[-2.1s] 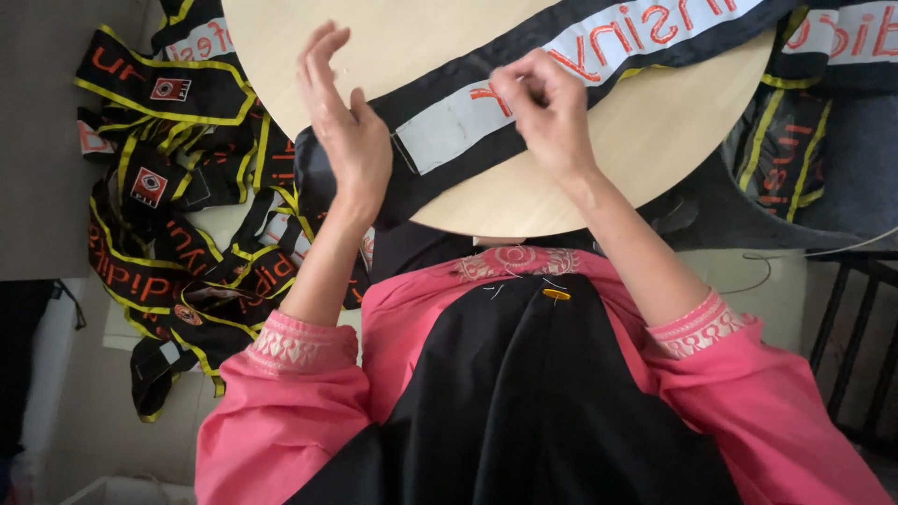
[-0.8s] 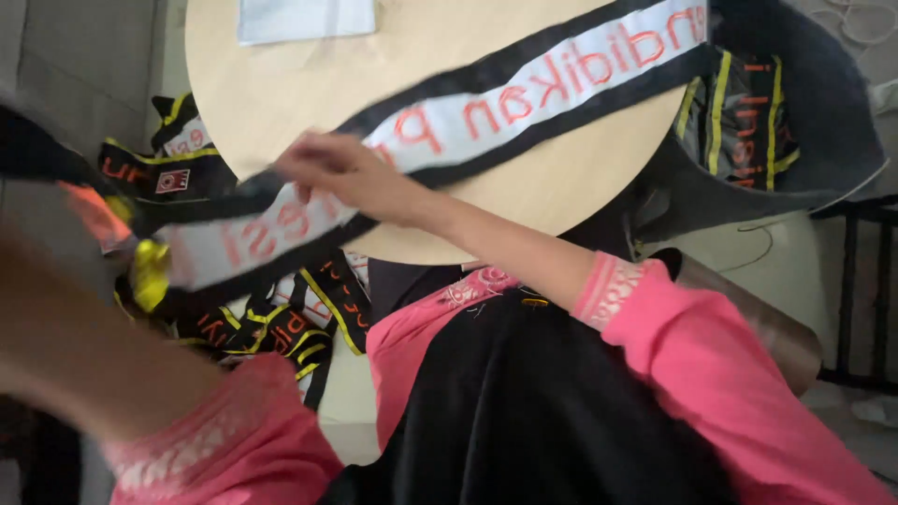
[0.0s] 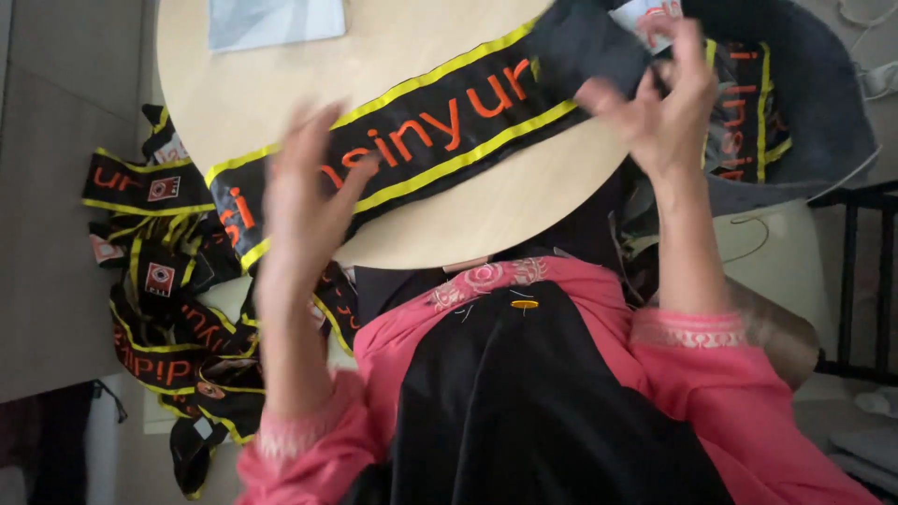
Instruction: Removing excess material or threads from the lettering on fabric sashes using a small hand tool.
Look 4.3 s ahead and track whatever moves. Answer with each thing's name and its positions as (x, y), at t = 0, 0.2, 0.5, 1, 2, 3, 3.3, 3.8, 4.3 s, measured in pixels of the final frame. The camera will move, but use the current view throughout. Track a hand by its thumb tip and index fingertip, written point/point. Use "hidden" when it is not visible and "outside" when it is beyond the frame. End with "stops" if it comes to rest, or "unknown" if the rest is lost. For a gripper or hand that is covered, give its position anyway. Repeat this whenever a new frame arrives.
black sash with yellow trim and orange lettering: (386, 147) (376, 143) (361, 149) (349, 166) (369, 157) (367, 170) (369, 169) (375, 163) (376, 162)
small black thread snips: (634, 59) (621, 60) (603, 75) (637, 66) (702, 48) (728, 46) (702, 60) (598, 60) (620, 50)
left hand: (384, 166)/(352, 108) (324, 243)/(303, 181) (241, 239)/(277, 207) (198, 229)/(184, 190) (341, 161)/(319, 117) (465, 180)/(433, 107) (455, 192)/(428, 126) (406, 118)/(399, 100) (383, 100)/(386, 106)
right hand: (593, 85)/(641, 37) (581, 87)/(638, 35) (555, 97)/(595, 54) (682, 2)/outside (658, 57)/(682, 47) (701, 45)/(706, 64) (686, 70)/(711, 60) (584, 58)/(587, 61) (600, 53)/(600, 71)

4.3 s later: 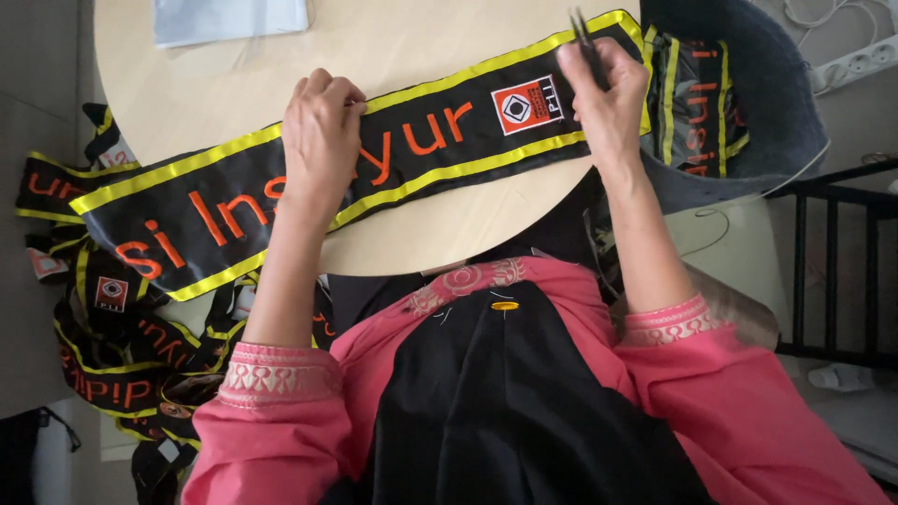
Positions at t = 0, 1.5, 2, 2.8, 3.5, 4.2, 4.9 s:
small black thread snips: (588, 49) (631, 75) (631, 76) (631, 78) (606, 127) (596, 122) (596, 123)
left hand: (349, 101)/(353, 107) (556, 112)/(555, 115) (523, 87)/(527, 93) (541, 110)/(553, 113) (536, 107)/(552, 103) stops
right hand: (569, 51)/(569, 70) (648, 55)/(603, 69) (645, 56)/(606, 70) (644, 57)/(605, 71) (586, 140)/(597, 116) (579, 137)/(578, 114) (578, 137)/(577, 114)

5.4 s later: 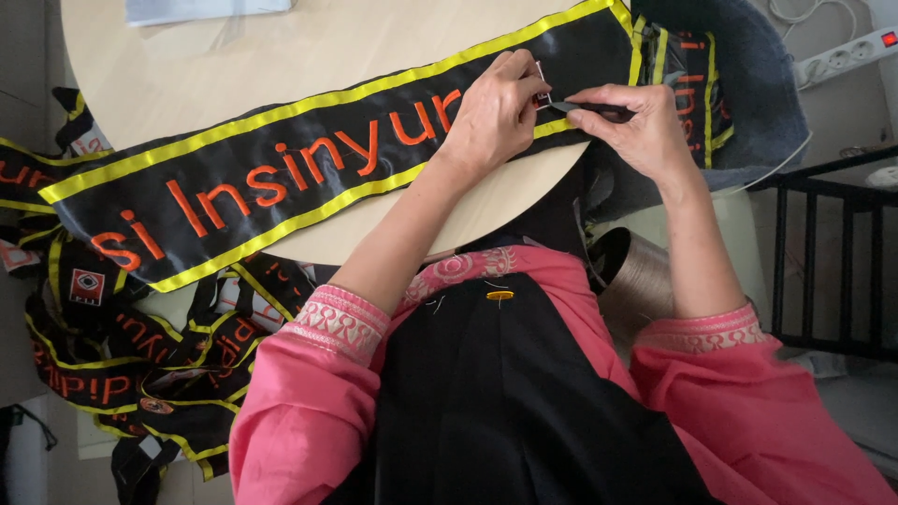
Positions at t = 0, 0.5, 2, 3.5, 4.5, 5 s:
black sash with yellow trim and orange lettering: (337, 151) (338, 154) (338, 152) (337, 154) (316, 164) (322, 162)
small black thread snips: (589, 109) (593, 45) (420, 115) (379, 160) (375, 142) (373, 139)
left hand: (522, 94)/(545, 85) (603, 240)/(605, 197) (383, 91)/(380, 99) (339, 155)/(339, 165) (342, 268)/(340, 278) (306, 168)/(291, 154)
right hand: (570, 120)/(568, 99) (583, 51)/(582, 33) (396, 126)/(399, 106) (366, 169)/(363, 150) (356, 155)/(351, 137) (354, 149)/(349, 130)

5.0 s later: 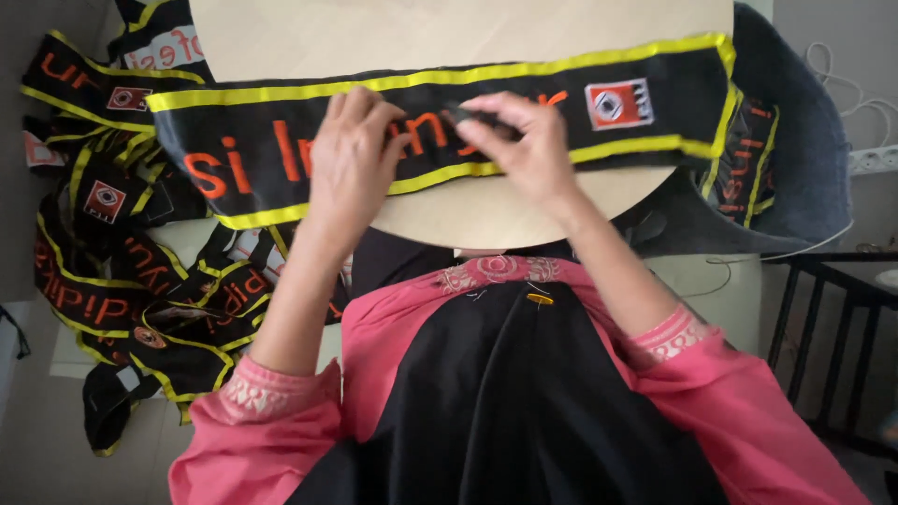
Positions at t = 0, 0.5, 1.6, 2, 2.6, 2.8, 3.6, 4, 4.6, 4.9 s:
black sash with yellow trim and orange lettering: (428, 132) (498, 131) (512, 127) (509, 127) (509, 126) (508, 125) (514, 124) (524, 115) (521, 124) (514, 127)
small black thread snips: (483, 122) (604, 70) (507, 132) (506, 136) (507, 133) (504, 135) (497, 133) (499, 124) (506, 126) (508, 123)
left hand: (406, 134)/(398, 117) (442, 132)/(457, 110) (439, 127)/(457, 126) (438, 131)/(459, 129) (443, 134)/(460, 127) (439, 131)/(460, 126) (446, 109)/(448, 116) (448, 104)/(446, 98) (446, 145)/(442, 146) (428, 139)/(428, 136)
right hand: (462, 127)/(461, 108) (597, 80)/(592, 66) (487, 141)/(496, 125) (484, 140)/(491, 121) (484, 137)/(488, 121) (485, 135)/(487, 122) (471, 137)/(472, 121) (476, 134)/(481, 110) stops

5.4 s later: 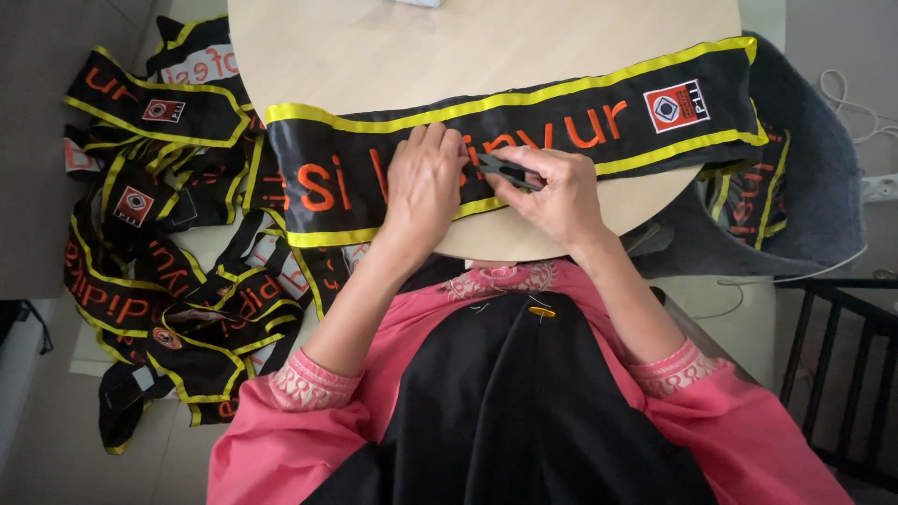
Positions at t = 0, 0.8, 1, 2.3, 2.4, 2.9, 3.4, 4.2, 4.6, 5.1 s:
left hand: (461, 162)/(455, 159) (444, 158)/(456, 158) (443, 158)/(457, 157) (440, 161)/(456, 159) (440, 161)/(456, 158) (453, 150)/(456, 155) (459, 152)/(459, 153) (449, 162)/(458, 159) stops

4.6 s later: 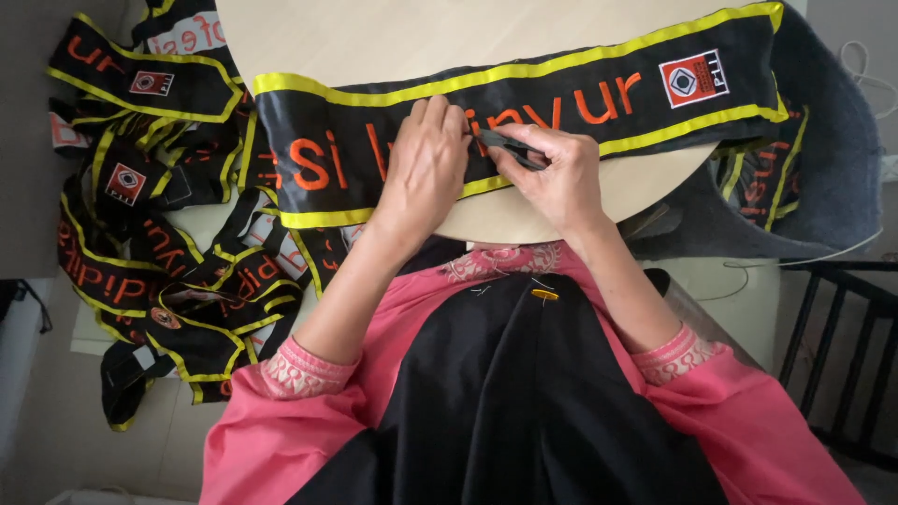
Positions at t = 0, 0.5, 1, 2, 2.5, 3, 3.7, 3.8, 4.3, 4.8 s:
small black thread snips: (511, 144) (506, 143) (505, 145) (497, 142) (512, 119) stops
left hand: (458, 139)/(460, 134) (457, 138)/(458, 136) (459, 133)/(460, 135) (445, 123)/(449, 133) (465, 128)/(462, 131) (466, 134)/(459, 124) (464, 135)/(458, 124) (464, 136)/(459, 124) (463, 138)/(458, 115) (456, 132)/(456, 115)
right hand: (487, 151)/(490, 132) (488, 148)/(489, 134) (486, 151)/(489, 135) (474, 145)/(480, 124) (492, 131)/(493, 106) (494, 129)/(490, 104) (493, 129)/(490, 102) (492, 130)/(488, 101) (489, 126)/(485, 104) (494, 132)/(489, 112)

